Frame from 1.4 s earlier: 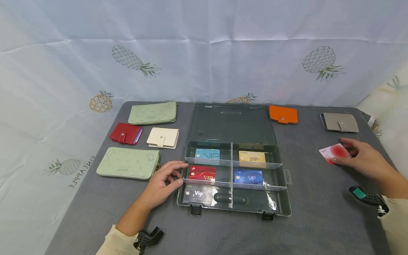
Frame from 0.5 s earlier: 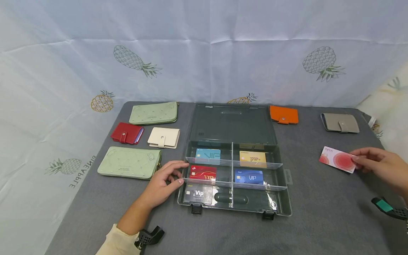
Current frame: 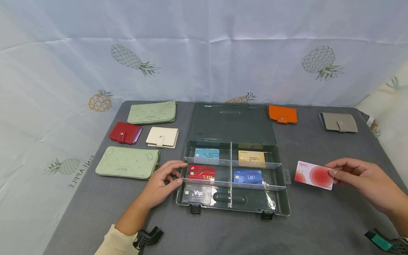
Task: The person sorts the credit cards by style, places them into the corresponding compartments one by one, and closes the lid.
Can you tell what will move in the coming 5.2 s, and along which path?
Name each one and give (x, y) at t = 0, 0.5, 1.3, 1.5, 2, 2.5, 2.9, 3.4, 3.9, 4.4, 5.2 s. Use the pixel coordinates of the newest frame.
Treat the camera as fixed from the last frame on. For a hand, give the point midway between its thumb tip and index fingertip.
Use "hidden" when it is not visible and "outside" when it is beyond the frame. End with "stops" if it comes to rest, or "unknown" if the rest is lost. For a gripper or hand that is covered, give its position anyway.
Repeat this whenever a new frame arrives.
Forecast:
pink card with red circles: (314, 175) (279, 191) (264, 201) stops
translucent gray compartment box with hinged lid: (232, 161) (232, 161) (232, 161) (232, 161) (232, 161) (232, 161) (232, 161) (232, 160) (233, 155) (234, 158) (236, 169)
left hand: (183, 174) (183, 174) (183, 174) (183, 174) (180, 171) (185, 144) (190, 129) (191, 128) (188, 119) (180, 118) (176, 157)
right hand: (330, 171) (295, 186) (276, 199) (279, 200) (282, 188) (282, 139) (274, 134) (274, 133) (279, 128) (295, 128) (299, 160)

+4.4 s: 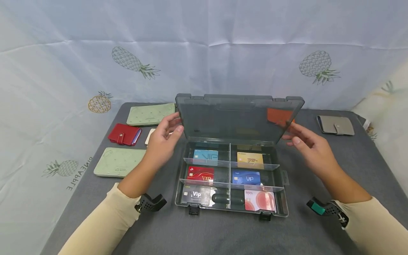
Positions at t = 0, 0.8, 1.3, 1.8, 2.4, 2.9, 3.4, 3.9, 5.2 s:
translucent gray compartment box with hinged lid: (233, 159) (235, 170) (235, 157) stops
left hand: (180, 120) (176, 158) (186, 169) (191, 172) (196, 183) (196, 182) (197, 180) (199, 181) (266, 188)
right hand: (292, 130) (297, 162) (287, 172) (282, 172) (214, 187) (207, 184) (206, 180) (210, 184) (274, 191)

